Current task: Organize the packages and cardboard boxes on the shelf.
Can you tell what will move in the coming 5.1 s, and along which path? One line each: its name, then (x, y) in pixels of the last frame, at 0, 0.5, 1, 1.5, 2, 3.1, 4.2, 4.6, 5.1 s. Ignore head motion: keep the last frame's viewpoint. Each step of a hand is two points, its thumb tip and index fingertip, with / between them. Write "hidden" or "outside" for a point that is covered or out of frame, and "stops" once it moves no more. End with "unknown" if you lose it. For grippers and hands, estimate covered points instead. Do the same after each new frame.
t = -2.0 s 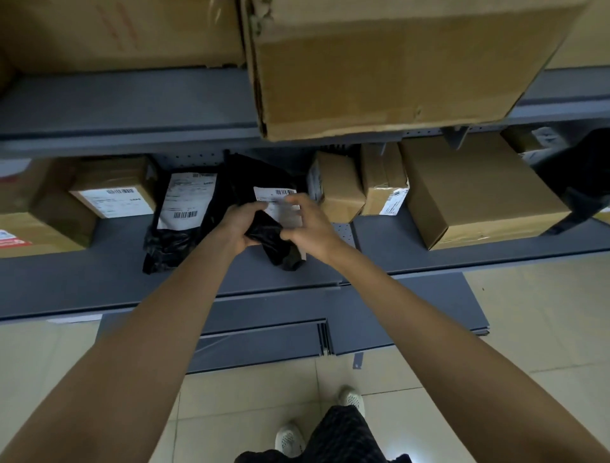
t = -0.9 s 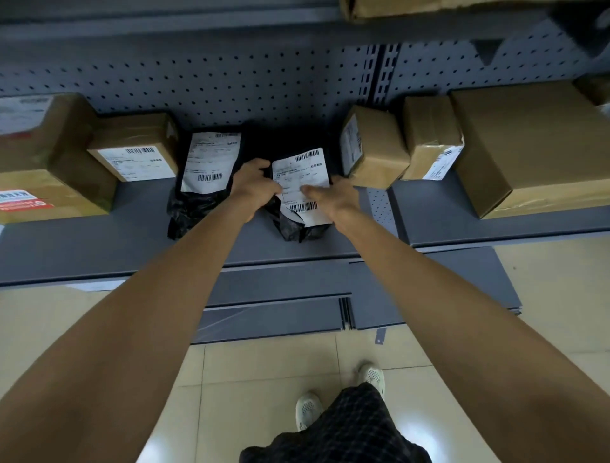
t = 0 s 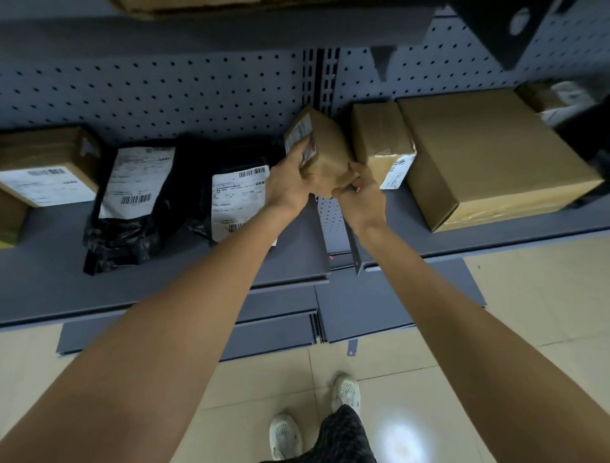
small cardboard box with handwritten label: (319, 151) (316, 145) (338, 180) (343, 185) (309, 140) stops
small oblong cardboard box with barcode label: (384, 143) (384, 143) (384, 143) (384, 143) (384, 143) (398, 139) (436, 131) (447, 109) (467, 140)
left hand: (312, 178)/(305, 133) (316, 161)/(309, 128) (284, 144)/(296, 156) (293, 201)/(298, 153) (293, 154)/(277, 110) (406, 166)/(373, 136) (388, 126)/(372, 139) (379, 137)/(375, 144) (388, 142)/(368, 121)
right hand: (339, 190)/(349, 163) (310, 193)/(338, 132) (362, 227)/(365, 169) (374, 187)/(364, 171) (329, 153)/(325, 104) (402, 138)/(404, 135) (425, 147)/(431, 124) (411, 125)/(415, 131) (437, 137)/(429, 81)

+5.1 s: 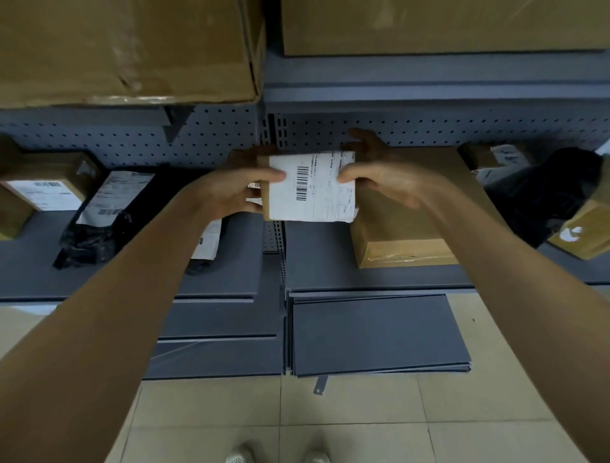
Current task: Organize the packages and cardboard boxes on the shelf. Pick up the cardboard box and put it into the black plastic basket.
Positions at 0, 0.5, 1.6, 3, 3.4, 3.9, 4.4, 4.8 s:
small oblong cardboard box with barcode label: (308, 186) (323, 145) (334, 146) (350, 190) stops
large flat cardboard box: (415, 212) (415, 212) (415, 212) (416, 205) (418, 206) (431, 196) (446, 205) (511, 262)
left hand: (289, 183)/(286, 165) (302, 153)/(304, 113) (324, 157)/(313, 160) (410, 239)/(368, 201) (390, 228)/(350, 195) (379, 178)/(358, 165) (389, 147)/(375, 161) (385, 307)/(376, 160)
right hand: (336, 183)/(341, 137) (342, 165)/(355, 111) (342, 138)/(367, 143) (489, 227)/(493, 211) (478, 220)/(484, 211) (500, 184)/(515, 162) (518, 273)/(565, 166) outside

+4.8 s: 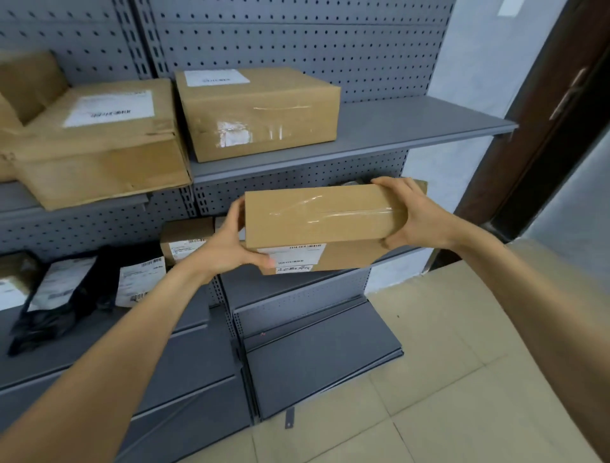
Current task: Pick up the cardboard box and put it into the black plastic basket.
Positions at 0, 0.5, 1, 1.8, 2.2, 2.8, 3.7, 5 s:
large flat cardboard box: (322, 227) (316, 234) (302, 230) (415, 253) hidden hidden hidden hidden
left hand: (276, 264)/(256, 199) (248, 272)/(244, 244) (204, 231)/(212, 204) (319, 263)/(319, 216) outside unknown
right hand: (383, 244)/(371, 183) (380, 285)/(385, 248) (393, 268)/(385, 220) (524, 337)/(546, 286) unknown

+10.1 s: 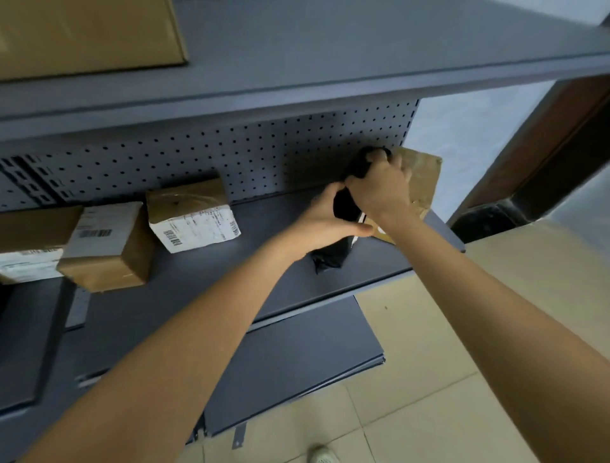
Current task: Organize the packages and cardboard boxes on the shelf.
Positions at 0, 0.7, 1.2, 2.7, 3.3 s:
black plastic-wrapped parcel with torn label: (347, 210) (290, 213) (266, 224) stops
yellowish cardboard box with white logo: (417, 186) (417, 186) (417, 186) (395, 185) (343, 178)
left hand: (371, 227)/(348, 183) (274, 240)/(268, 233) (270, 252)/(257, 251) (381, 198)/(361, 189) (335, 191)/(316, 184)
right hand: (351, 173)/(371, 155) (319, 209)/(343, 199) (286, 231)/(292, 222) (424, 185)/(423, 197) (362, 176)/(356, 171)

